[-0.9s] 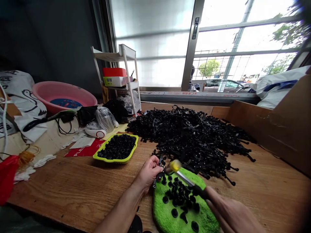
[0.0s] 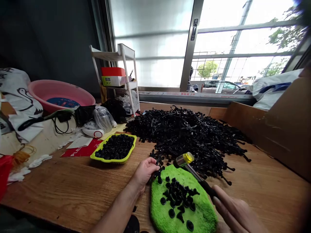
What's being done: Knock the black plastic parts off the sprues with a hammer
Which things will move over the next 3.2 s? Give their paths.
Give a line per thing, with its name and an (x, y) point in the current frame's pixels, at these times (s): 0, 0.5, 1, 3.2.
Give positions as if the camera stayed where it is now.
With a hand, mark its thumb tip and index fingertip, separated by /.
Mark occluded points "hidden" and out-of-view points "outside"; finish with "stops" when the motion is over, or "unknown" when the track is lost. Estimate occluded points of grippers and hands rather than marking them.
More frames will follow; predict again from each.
black plastic sprue with parts: (157, 171) (162, 176) (164, 177) (159, 176)
left hand: (162, 168)/(158, 165) (167, 172)/(164, 169) (167, 174)/(166, 170) (163, 173)/(160, 171)

